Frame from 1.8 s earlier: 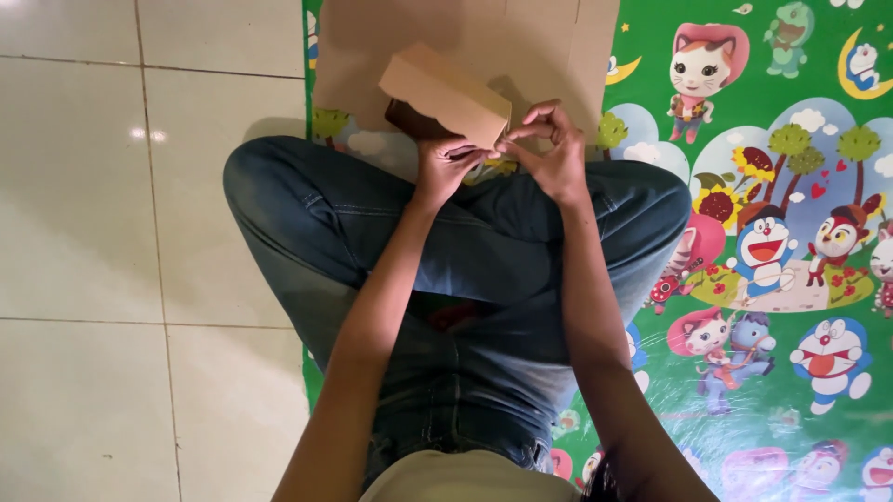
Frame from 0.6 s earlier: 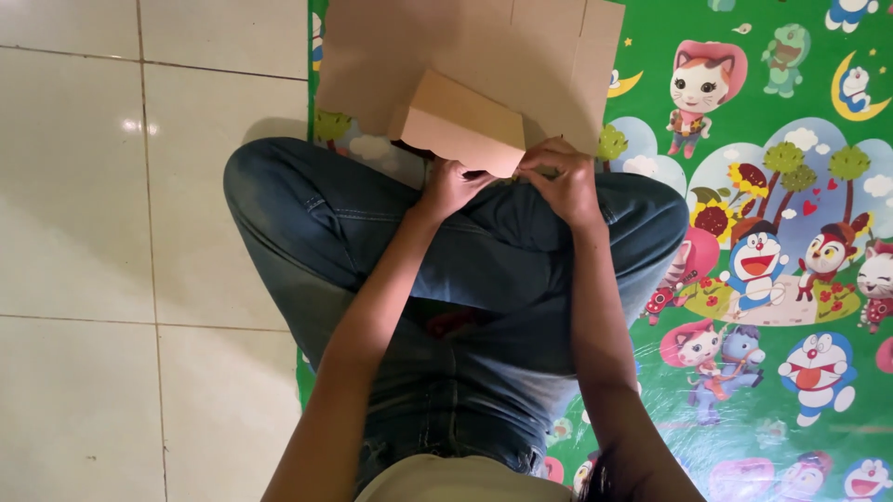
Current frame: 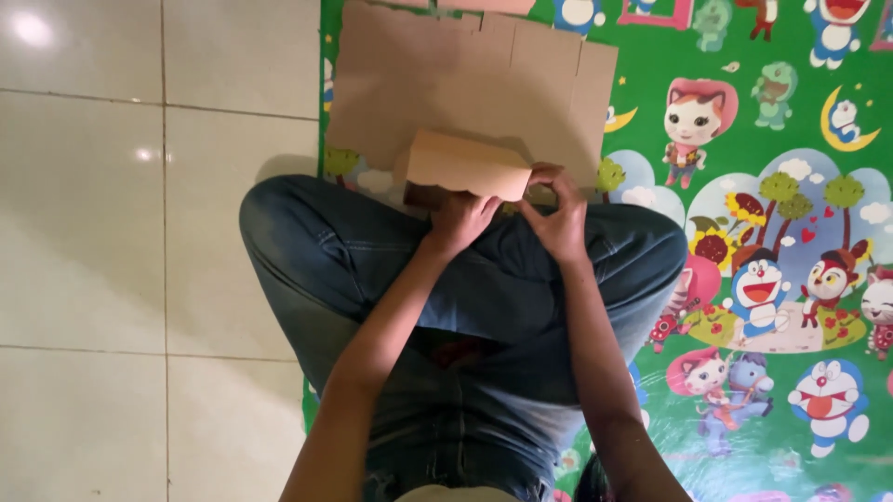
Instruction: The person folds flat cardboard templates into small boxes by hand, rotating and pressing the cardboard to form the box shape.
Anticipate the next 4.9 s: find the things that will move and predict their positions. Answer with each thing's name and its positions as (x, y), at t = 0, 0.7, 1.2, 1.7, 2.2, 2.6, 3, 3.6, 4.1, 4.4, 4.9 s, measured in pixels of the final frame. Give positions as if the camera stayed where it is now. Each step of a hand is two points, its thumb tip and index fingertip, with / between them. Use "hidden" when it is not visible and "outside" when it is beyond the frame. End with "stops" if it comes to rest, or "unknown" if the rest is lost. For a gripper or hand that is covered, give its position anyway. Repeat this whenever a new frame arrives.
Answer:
small brown cardboard box: (463, 170) (457, 190) (491, 177) (494, 150) (494, 147) (487, 151) (479, 157) (465, 165) (470, 192) (466, 178) (463, 188)
left hand: (496, 197)/(485, 208) (494, 204)/(487, 208) (508, 201)/(513, 198) (433, 165)/(407, 118) (462, 174)/(439, 149) (452, 181)/(443, 152) (456, 197)/(444, 149) (408, 186)/(404, 187) (430, 226)/(430, 221) (441, 220)/(429, 206) (439, 235)/(433, 225)
right hand: (511, 199)/(526, 185) (511, 208)/(523, 162) (560, 173)/(561, 150) (558, 119)/(562, 92) (499, 122)/(544, 81) (467, 187)/(478, 154) (468, 182)/(462, 184) (453, 226)/(449, 225) (444, 263)/(449, 264) (449, 263)/(453, 265) (440, 272)/(446, 275)

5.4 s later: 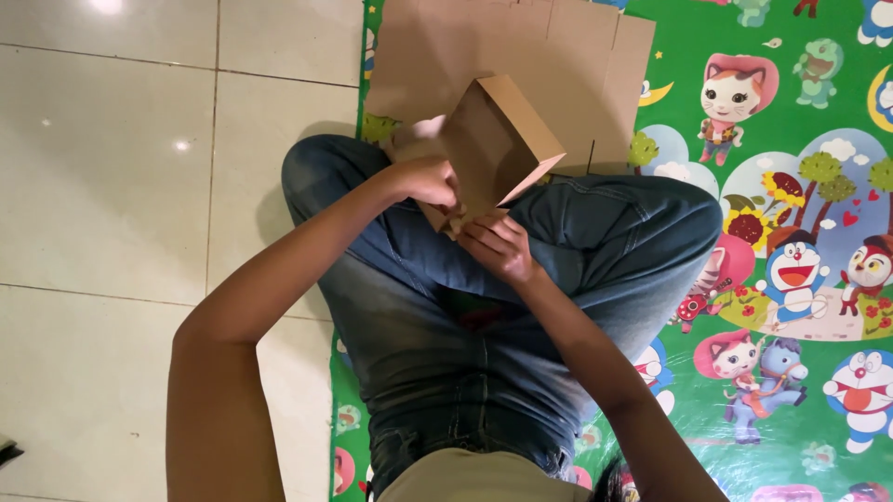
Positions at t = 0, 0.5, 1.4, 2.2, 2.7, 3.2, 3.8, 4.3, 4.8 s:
left hand: (454, 205)/(456, 206) (454, 218)/(461, 209) (440, 218)/(467, 199) (451, 207)/(441, 206) (447, 207)/(447, 208) (442, 219)/(436, 207) (430, 230)/(432, 223) (453, 238)/(448, 226) (443, 232)/(442, 224)
right hand: (459, 236)/(460, 239) (457, 241)/(455, 240) (458, 229)/(458, 231) (453, 223)/(455, 228) (451, 217)/(455, 225) (449, 222)/(452, 221) (448, 236)/(446, 221) (462, 244)/(464, 236) (460, 242)/(459, 241)

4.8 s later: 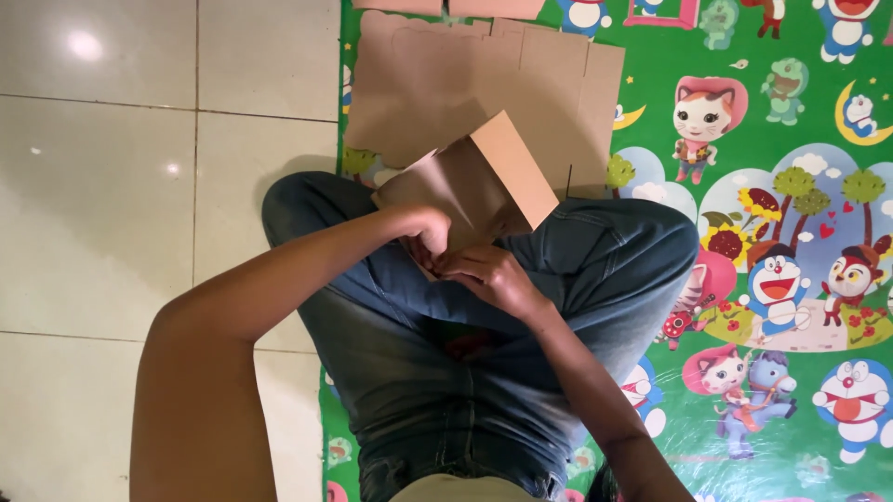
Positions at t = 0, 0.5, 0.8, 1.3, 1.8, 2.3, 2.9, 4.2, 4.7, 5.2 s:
small brown cardboard box: (467, 190) (454, 200) (454, 201) (485, 176) (455, 192) (454, 189) (455, 187) (461, 186) stops
left hand: (432, 264)/(432, 256) (384, 145)/(393, 142) (377, 161)/(387, 159) (381, 176)/(400, 154) (426, 217)/(415, 164) (431, 199)/(400, 183) (433, 198)/(404, 182) (429, 199)/(398, 180) (432, 184)/(408, 168) (432, 193)/(413, 148)
right hand: (446, 275)/(444, 274) (463, 271)/(456, 271) (461, 266)/(453, 264) (510, 223)/(504, 215) (512, 215)/(505, 200) (485, 210)/(513, 175) (485, 207)/(514, 174) (490, 212)/(520, 175) (489, 196)/(506, 173) (495, 191)/(506, 168)

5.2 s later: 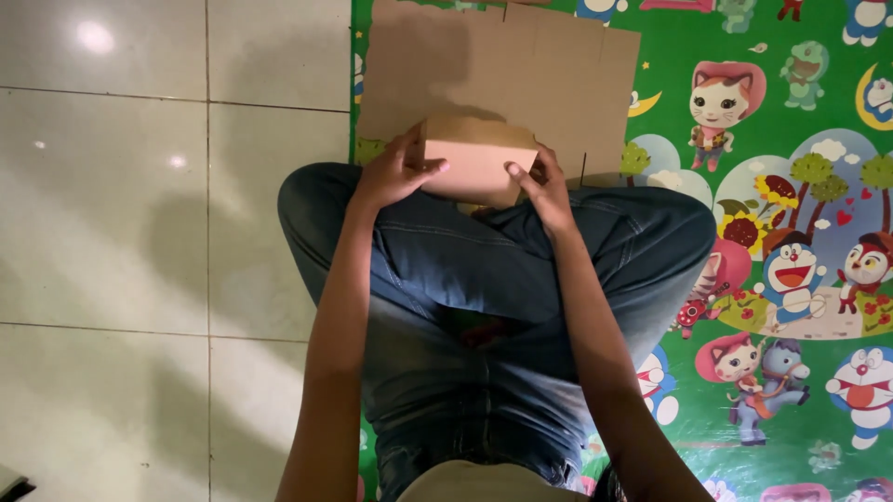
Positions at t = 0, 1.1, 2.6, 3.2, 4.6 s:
left hand: (444, 169)/(425, 122) (435, 116)/(427, 118) (439, 112)/(445, 115) (443, 127)/(438, 120) (456, 210)/(473, 137)
right hand: (509, 166)/(520, 142) (517, 128)/(516, 128) (531, 119)/(523, 112) (520, 140)/(533, 118) (492, 215)/(484, 134)

